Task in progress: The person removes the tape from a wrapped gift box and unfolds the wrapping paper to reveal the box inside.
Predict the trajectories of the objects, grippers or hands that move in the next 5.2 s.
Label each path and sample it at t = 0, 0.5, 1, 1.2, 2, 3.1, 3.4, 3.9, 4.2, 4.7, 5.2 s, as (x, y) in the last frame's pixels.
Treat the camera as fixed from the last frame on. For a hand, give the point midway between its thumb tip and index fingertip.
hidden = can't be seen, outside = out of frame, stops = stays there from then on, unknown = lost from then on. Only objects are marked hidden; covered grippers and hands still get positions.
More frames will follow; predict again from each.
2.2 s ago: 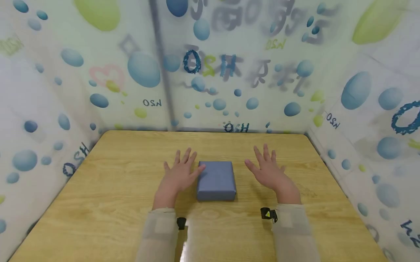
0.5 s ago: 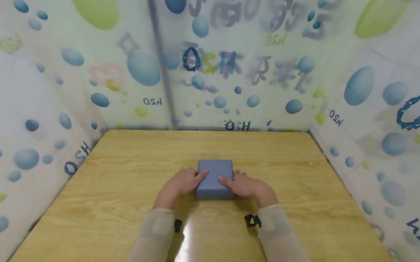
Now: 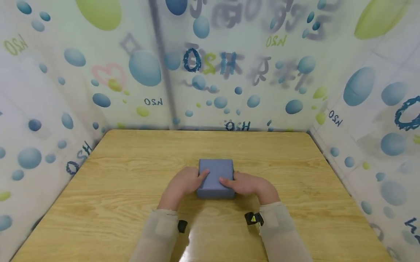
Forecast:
left hand: (200, 178) (203, 179) (204, 170) (204, 171) (210, 161) (201, 166) (204, 171) stops
right hand: (221, 176) (221, 175) (226, 171) (225, 170) (219, 158) (220, 170) stops

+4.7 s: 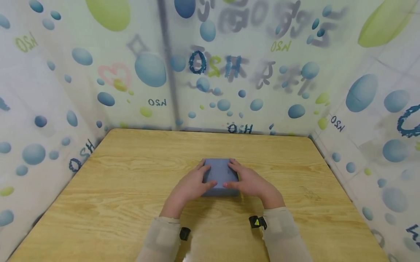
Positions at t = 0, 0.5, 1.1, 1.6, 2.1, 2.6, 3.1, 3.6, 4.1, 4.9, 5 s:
left hand: (210, 174) (210, 173) (206, 168) (207, 173) (207, 175) (200, 173) (205, 175) (196, 174) (188, 163) (210, 169) (210, 169)

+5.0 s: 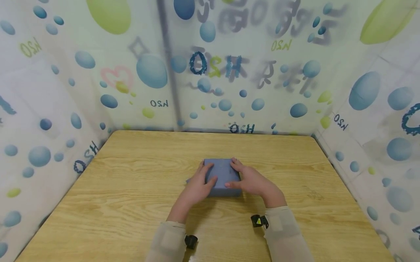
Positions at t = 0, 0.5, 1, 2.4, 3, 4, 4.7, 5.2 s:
right hand: (223, 173) (227, 171) (226, 173) (238, 169) (245, 165) (222, 171) unknown

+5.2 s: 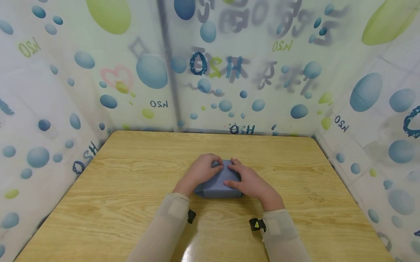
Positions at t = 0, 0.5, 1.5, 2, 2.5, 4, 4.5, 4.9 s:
gray-blue wrapping paper: (220, 180) (221, 180) (220, 180) (220, 180) (220, 180) (224, 194) (223, 201) (224, 209)
left hand: (219, 168) (219, 165) (219, 162) (219, 160) (219, 159) (201, 172) (195, 195) (193, 217)

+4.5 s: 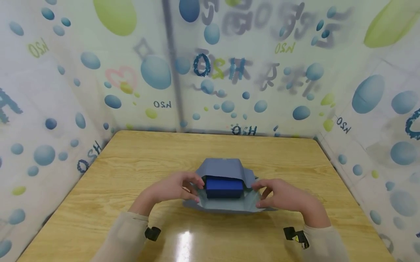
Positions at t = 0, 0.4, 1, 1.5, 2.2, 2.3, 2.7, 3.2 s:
left hand: (198, 195) (196, 216) (197, 200) (204, 159) (199, 154) (198, 156) (195, 162) (193, 162)
right hand: (249, 197) (251, 213) (245, 203) (235, 172) (235, 154) (236, 155) (238, 162) (238, 162)

